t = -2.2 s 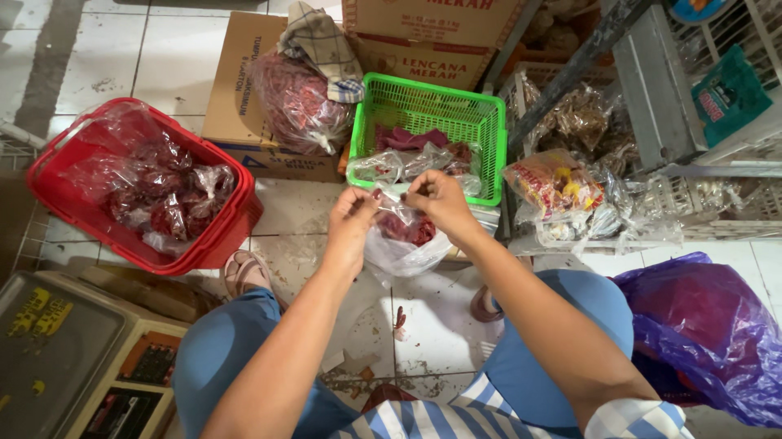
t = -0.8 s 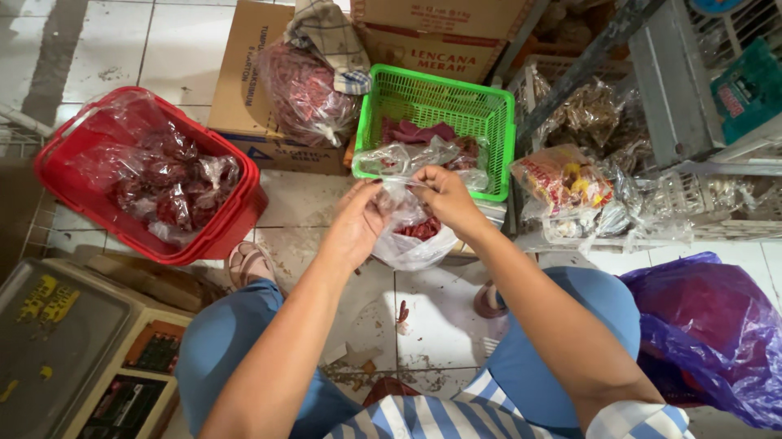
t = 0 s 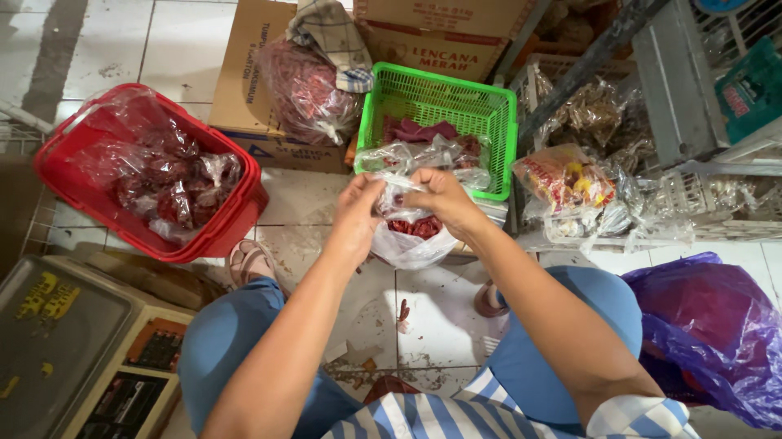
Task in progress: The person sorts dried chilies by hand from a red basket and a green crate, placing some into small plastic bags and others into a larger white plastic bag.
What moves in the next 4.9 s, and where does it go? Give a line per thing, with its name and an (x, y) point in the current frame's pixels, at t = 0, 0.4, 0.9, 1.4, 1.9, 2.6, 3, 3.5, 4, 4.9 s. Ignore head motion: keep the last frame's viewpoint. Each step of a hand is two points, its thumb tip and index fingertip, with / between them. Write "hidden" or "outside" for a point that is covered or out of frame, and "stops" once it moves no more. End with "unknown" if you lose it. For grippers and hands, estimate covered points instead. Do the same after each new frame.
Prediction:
small clear plastic bag: (397, 196) (405, 202) (402, 198) (407, 192) (398, 197) (404, 198) (403, 200) (384, 198) (388, 197) (371, 201)
left hand: (380, 183)/(384, 179) (392, 202)/(386, 187) (390, 199)/(386, 190) (398, 194)/(396, 181) (386, 194)/(387, 187) (400, 196)/(400, 188) (407, 210)/(406, 193) (381, 191)/(382, 179) (387, 199)/(383, 180) (365, 198)/(355, 181)
right hand: (403, 199)/(408, 191) (418, 185)/(408, 177) (409, 197)/(401, 185) (426, 175)/(416, 167) (406, 199)/(408, 185) (416, 198)/(416, 170) (418, 204)/(417, 181) (402, 203)/(402, 192) (401, 206)/(395, 190) (403, 236)/(388, 206)

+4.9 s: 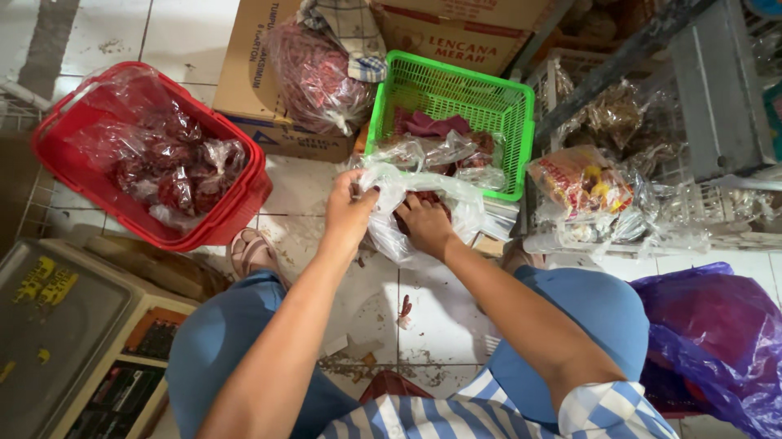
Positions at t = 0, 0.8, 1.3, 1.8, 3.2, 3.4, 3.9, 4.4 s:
small clear plastic bag: (382, 195) (399, 193) (410, 194) (411, 190) (393, 203) (393, 202) (392, 202) (404, 211)
handful of dried chilies: hidden (441, 186) (437, 180) (419, 193) hidden hidden hidden hidden
handful of dried chilies: hidden hidden hidden hidden hidden hidden (443, 194) (422, 198)
left hand: (377, 192)/(366, 173) (390, 195)/(384, 180) (408, 195)/(400, 182) (401, 190)/(395, 177) (384, 194)/(377, 180) (383, 192)/(377, 180) (383, 193)/(375, 180) (403, 199)/(401, 188)
right hand: (411, 231)/(396, 200) (439, 195)/(435, 187) (431, 186)/(429, 178) (445, 187)/(422, 169) (436, 223)/(426, 215) (437, 218)/(426, 203) (444, 206)/(442, 187) (422, 214)/(415, 198)

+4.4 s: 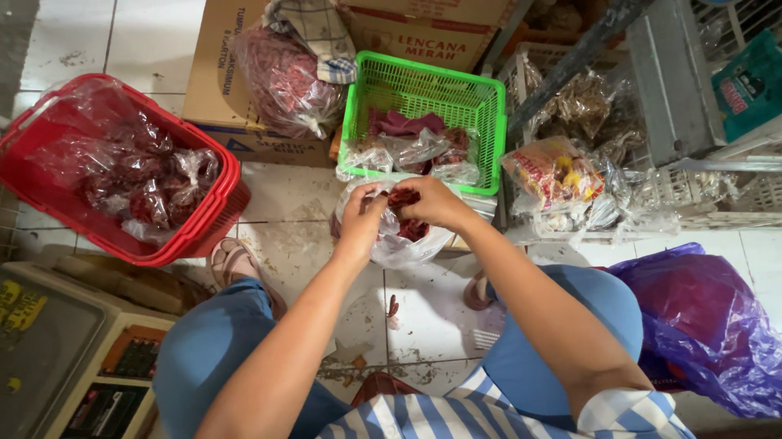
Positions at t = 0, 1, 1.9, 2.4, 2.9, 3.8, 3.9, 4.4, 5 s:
small clear plastic bag: (385, 212) (388, 205) (374, 185) (369, 187) (361, 188) (363, 193) stops
left hand: (383, 200)/(380, 189) (375, 195)/(374, 184) (356, 177)/(355, 164) (347, 176)/(344, 172) (343, 176)/(339, 171) (349, 181)/(345, 177) stops
right hand: (403, 215)/(395, 198) (410, 211)/(387, 179) (404, 183)/(404, 166) (401, 175)/(398, 177) (400, 242)/(385, 201) (399, 235)/(389, 219) (399, 237)/(389, 220) (401, 241)/(393, 222) (417, 215)/(404, 201)

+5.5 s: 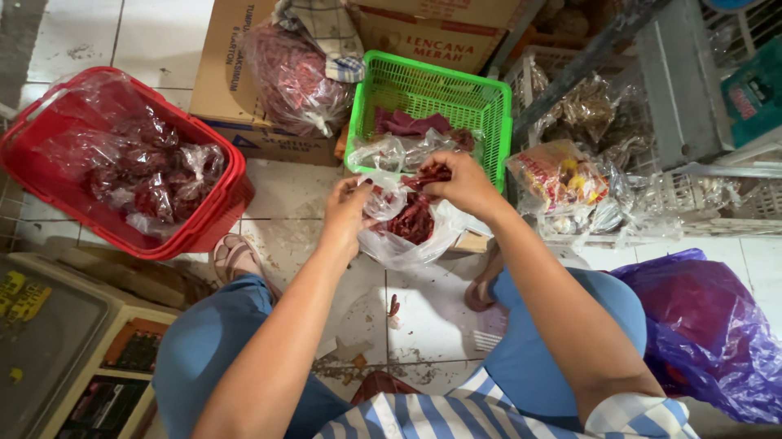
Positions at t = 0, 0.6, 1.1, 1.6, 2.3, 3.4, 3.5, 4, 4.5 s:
small clear plastic bag: (384, 199) (396, 215) (396, 210) (395, 211) (395, 204) (376, 186) stops
handful of dried chilies: (429, 177) (403, 198) (405, 193) (400, 195) (399, 199) hidden hidden hidden hidden
left hand: (368, 185)/(365, 181) (383, 191)/(383, 188) (385, 194)/(383, 188) (384, 193)/(379, 184) (383, 197)/(376, 184) (352, 179)/(350, 173) stops
right hand: (426, 190)/(424, 173) (410, 212)/(399, 193) (415, 209)/(397, 179) (412, 199)/(397, 184) (413, 197)/(411, 190) (409, 229)/(405, 208) (406, 242)/(401, 205) (411, 238)/(404, 216) (412, 239)/(406, 227)

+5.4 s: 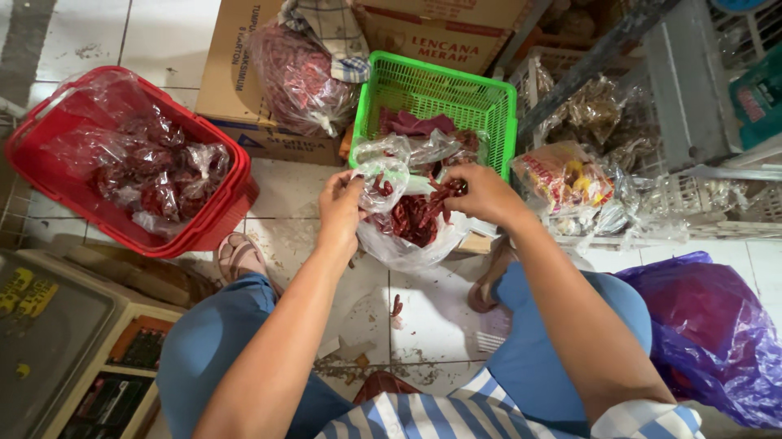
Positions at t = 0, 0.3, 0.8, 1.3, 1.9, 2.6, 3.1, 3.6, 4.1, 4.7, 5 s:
small clear plastic bag: (380, 189) (389, 194) (398, 204) (406, 215) (410, 208) (401, 203) (396, 192) (349, 177) (373, 197) stops
handful of dried chilies: (447, 191) (445, 183) (426, 183) (426, 194) (418, 189) (405, 193) hidden hidden hidden hidden hidden
left hand: (360, 179)/(358, 173) (372, 182)/(368, 178) (388, 184)/(389, 184) (416, 202)/(416, 182) (406, 196)/(402, 177) (391, 187)/(389, 175) (381, 182)/(380, 175) (328, 167)/(329, 163) (356, 178)/(357, 177) (362, 184)/(363, 181) (363, 185)/(364, 182)
right hand: (447, 204)/(445, 184) (448, 196)/(445, 177) (431, 193)/(429, 180) (427, 206)/(422, 190) (432, 198)/(415, 174) (419, 191)/(422, 181) (424, 173)/(423, 164) (409, 216)/(407, 201) (404, 243)/(404, 211) (400, 246)/(401, 213) (398, 246)/(396, 213)

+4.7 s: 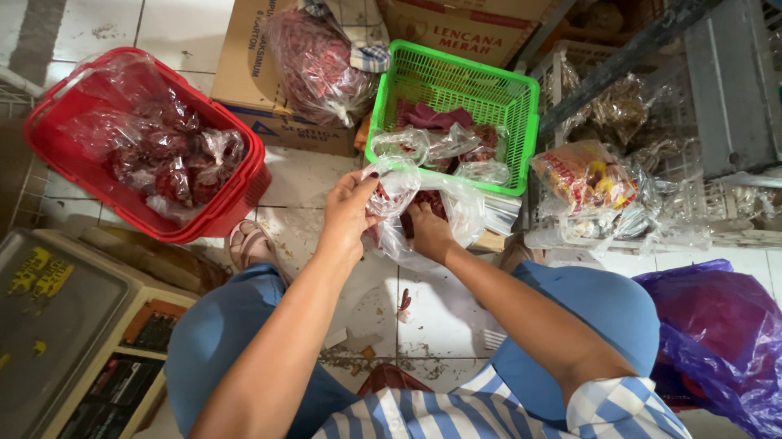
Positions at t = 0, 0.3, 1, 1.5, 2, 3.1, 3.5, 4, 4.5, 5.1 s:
small clear plastic bag: (387, 193) (388, 192) (392, 191) (396, 191) (399, 190) (408, 208) (408, 207) (416, 205) stops
handful of dried chilies: hidden hidden (416, 217) (437, 190) (453, 179) (425, 194) (422, 193) (435, 190) (432, 198) (425, 200)
left hand: (374, 178)/(374, 175) (375, 179)/(376, 175) (378, 179)/(377, 174) (382, 179)/(380, 173) (384, 177)/(382, 171) (405, 188)/(404, 180) (401, 190)/(401, 189) (413, 191)/(414, 174) (416, 200)/(412, 182) (407, 192)/(408, 181)
right hand: (408, 241)/(410, 208) (406, 241)/(405, 207) (426, 222)/(419, 207) (442, 203)/(438, 179) (455, 193)/(456, 164) (434, 205)/(422, 181) (430, 207)/(421, 177) (435, 205)/(424, 178) (439, 205)/(423, 188) (443, 194)/(440, 184)

